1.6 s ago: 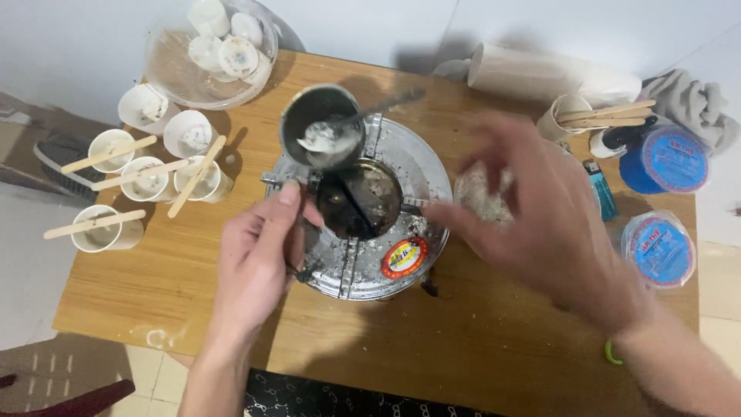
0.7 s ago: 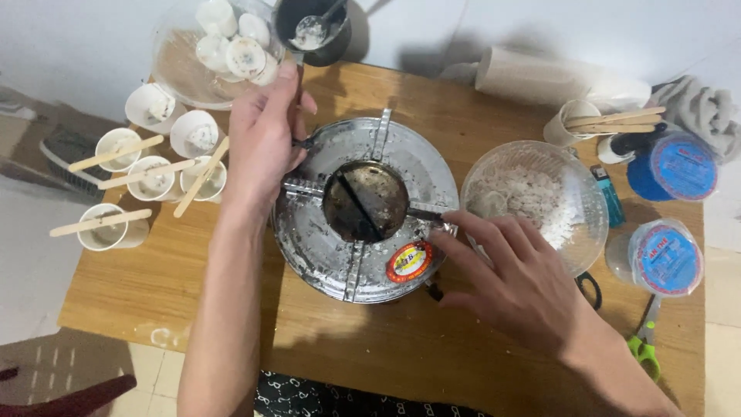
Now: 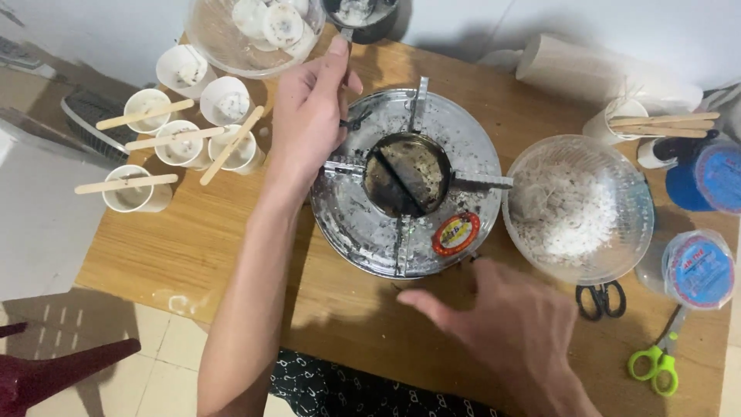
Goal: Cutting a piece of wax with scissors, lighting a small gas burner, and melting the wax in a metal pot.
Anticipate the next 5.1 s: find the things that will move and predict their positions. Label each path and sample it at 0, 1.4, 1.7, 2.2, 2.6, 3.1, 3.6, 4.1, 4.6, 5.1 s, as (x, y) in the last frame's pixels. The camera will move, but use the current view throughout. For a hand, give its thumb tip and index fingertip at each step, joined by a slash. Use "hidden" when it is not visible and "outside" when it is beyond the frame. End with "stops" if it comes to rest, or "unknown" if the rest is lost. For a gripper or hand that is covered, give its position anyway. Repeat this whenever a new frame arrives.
small metal pot with wooden handle and spoon: (360, 12) (359, 8) (371, 5) outside (375, 89) (564, 338) (537, 304) (532, 312) stops
clear tub of blue gel with peel lid, partly used: (689, 269) (689, 269) (689, 269) (689, 269) (689, 269) (694, 266) (690, 266) outside (638, 256) (582, 237)
round silver burner stove: (405, 182) (397, 180) (397, 181) (391, 173) stops
left hand: (340, 43)/(362, 92) (336, 42)/(352, 99) (344, 46)/(357, 97) (349, 31)/(360, 87) (296, 164)/(321, 239) (507, 363)/(496, 403) (496, 342)/(457, 303) (522, 370)/(464, 315) (668, 329)/(681, 164) (595, 304)/(604, 187)
right hand: (406, 301)/(483, 304) (394, 283)/(467, 303) (389, 281)/(458, 301) (407, 284)/(467, 295) (712, 338)/outside (662, 291)/outside (664, 291)/outside outside (639, 327)/(684, 200) (717, 220)/(704, 218)

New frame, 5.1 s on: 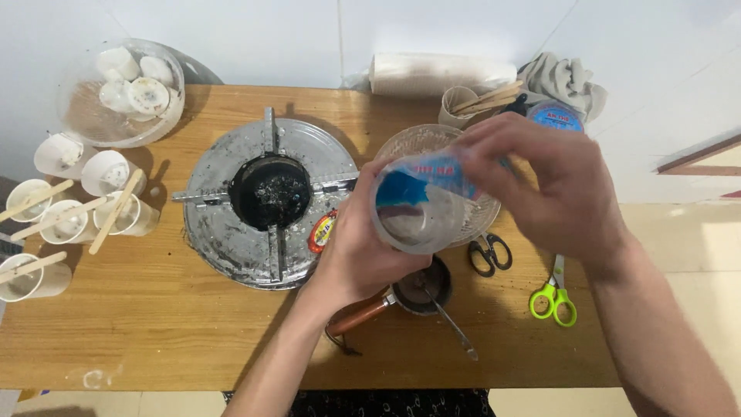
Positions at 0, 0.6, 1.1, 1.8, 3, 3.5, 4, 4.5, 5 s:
clear tub of blue gel with peel lid, partly used: (419, 206) (409, 223) (396, 196) (365, 202) (322, 219) (334, 225) (339, 224) (346, 224) (332, 223)
green-handled scissors: (555, 293) (555, 293) (555, 293) (570, 297) (436, 191) (387, 205) (353, 206) (351, 213) (347, 205)
left hand: (431, 257)/(406, 161) (426, 272)/(395, 125) (427, 242)/(394, 129) (398, 253)/(346, 128) (342, 274)/(302, 154) (353, 283)/(335, 176) (348, 281)/(345, 178) (352, 278)/(357, 186) (343, 276)/(345, 184)
right hand: (463, 162)/(461, 164) (440, 115)/(434, 133) (569, 275)/(582, 292) (584, 319)/(608, 310) (449, 189)/(496, 192) (441, 163)/(468, 206) (432, 158)/(435, 191) (421, 210)/(433, 207) (426, 224)/(439, 220)

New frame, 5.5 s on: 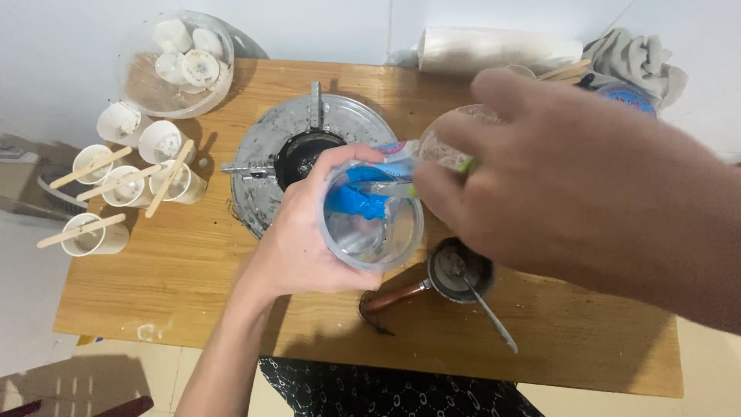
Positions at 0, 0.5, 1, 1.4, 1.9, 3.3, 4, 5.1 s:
clear tub of blue gel with peel lid, partly used: (372, 215) (365, 200) (382, 208) (399, 215) (395, 212) (377, 204) (383, 208) (389, 209)
green-handled scissors: (411, 183) (411, 183) (403, 189) (399, 197) (406, 198) (416, 203) (433, 199) (413, 215)
cut chunk of blue gel: hidden hidden hidden hidden hidden (346, 184) (364, 194) (373, 225)
left hand: (377, 274)/(380, 160) (381, 247)/(365, 146) (389, 260)/(386, 146) (421, 265)/(414, 158) (406, 264)/(408, 162) (388, 253)/(380, 151) (384, 259)/(390, 154) (395, 263)/(402, 159)
right hand: (494, 178)/(478, 173) (487, 148)/(509, 180) (482, 165)/(490, 182) (485, 180)/(477, 186) (474, 191)/(472, 188) (484, 163)/(465, 170) (518, 160)/(509, 179) (448, 216)/(452, 179)

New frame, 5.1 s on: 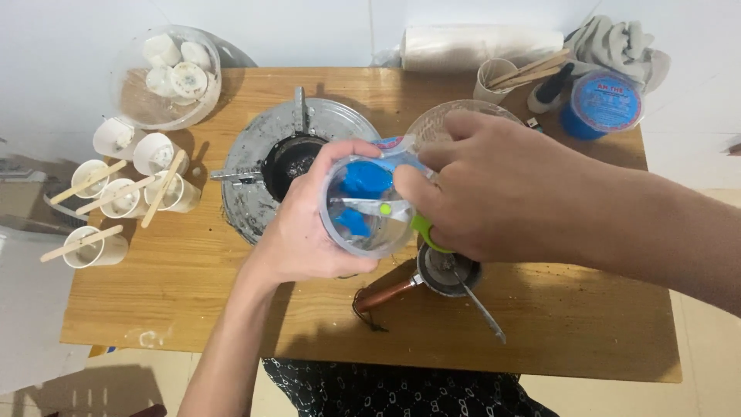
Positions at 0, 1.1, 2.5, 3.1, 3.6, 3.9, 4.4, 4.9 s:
clear tub of blue gel with peel lid, partly used: (367, 206) (379, 244) (435, 173) (509, 146) (632, 223) (650, 239) (628, 227) (632, 227)
green-handled scissors: (394, 211) (428, 237) (515, 212) (698, 171) outside outside (735, 187) (713, 182)
cut chunk of blue gel: (352, 222) (369, 263) (447, 186) (619, 108) (714, 116) (695, 130) (664, 125) (642, 121)
left hand: (376, 258)/(376, 157) (394, 293)/(396, 190) (469, 233)/(432, 89) (551, 189)/(537, 91) (630, 259)/(667, 197) (657, 290)/(677, 219) (608, 253)/(634, 201) (612, 241)/(675, 248)
right hand: (428, 210)/(430, 174) (480, 222)/(467, 203) (543, 250)/(579, 210) (693, 241)/outside outside outside (740, 251)/outside (740, 244)/outside

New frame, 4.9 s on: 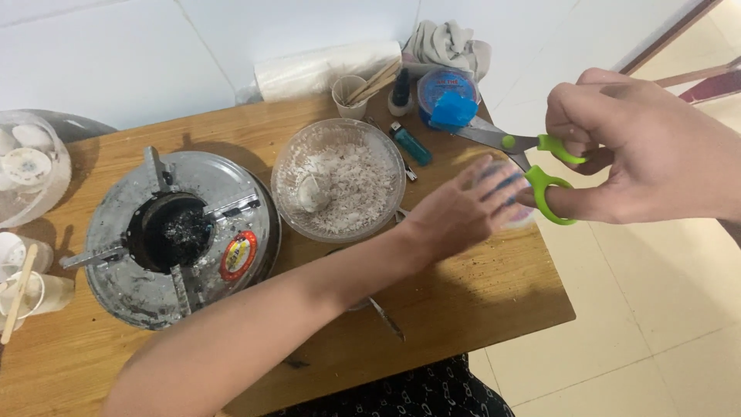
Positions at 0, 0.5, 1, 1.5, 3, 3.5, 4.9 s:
clear tub of blue gel with peel lid, partly used: (505, 195) (512, 168) (499, 172) stops
green-handled scissors: (518, 148) (495, 131) (486, 113) (473, 107) (272, 117) (284, 105) (223, 171)
cut chunk of blue gel: (453, 110) (433, 98) (423, 81) (410, 76) (199, 105) (212, 88) (158, 172)
teal lighter: (410, 144) (410, 144) (410, 144) (401, 146) outside outside hidden
wooden popsicle stick: outside outside outside outside outside outside (11, 390)
left hand: (486, 212)/(532, 205) (506, 200)/(486, 196) (441, 153)/(443, 166) (441, 155)/(441, 183) (77, 298)/(95, 280) outside outside/(54, 315)
right hand: (551, 194)/(579, 149) (526, 172)/(555, 131) (517, 154)/(541, 112) (506, 147)/(528, 102) (309, 152)/(317, 96) (318, 143)/(311, 94) (263, 192)/(260, 155)

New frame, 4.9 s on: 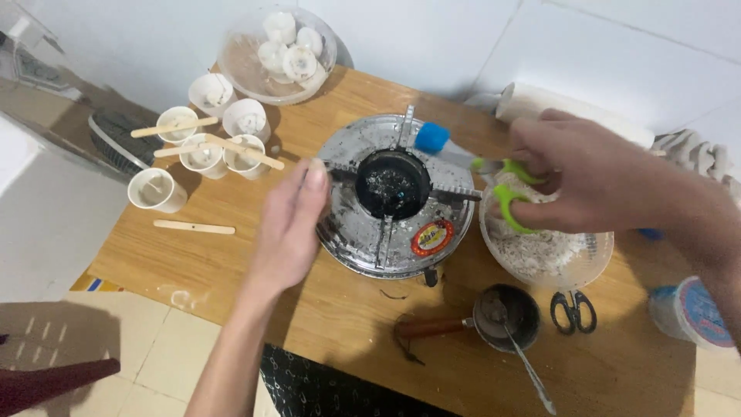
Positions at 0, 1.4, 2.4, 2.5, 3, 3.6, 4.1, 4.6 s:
green-handled scissors: (489, 169) (438, 181) (561, 208) (558, 224) (533, 311) (436, 312) (432, 234) (381, 205)
cut chunk of blue gel: (432, 138) (387, 157) (409, 189) (409, 189) (409, 189) (409, 189) (409, 189) hidden
teal lighter: hidden (337, 172) (426, 356) (485, 328) (508, 333) (397, 312) (323, 325) (358, 274)
left hand: (320, 175)/(325, 209) (355, 160)/(329, 208) (477, 348)/(467, 344) (546, 333)/(532, 305) (557, 355)/(547, 362) (429, 311)/(445, 287) (364, 306)/(335, 283) (382, 278)/(328, 231)
right hand: (509, 206)/(541, 178) (453, 211)/(471, 177) (576, 241)/(605, 244) (574, 260)/(567, 254) (537, 344)/(595, 348) (468, 355)/(471, 332) (466, 240)/(447, 242) (411, 195)/(409, 209)

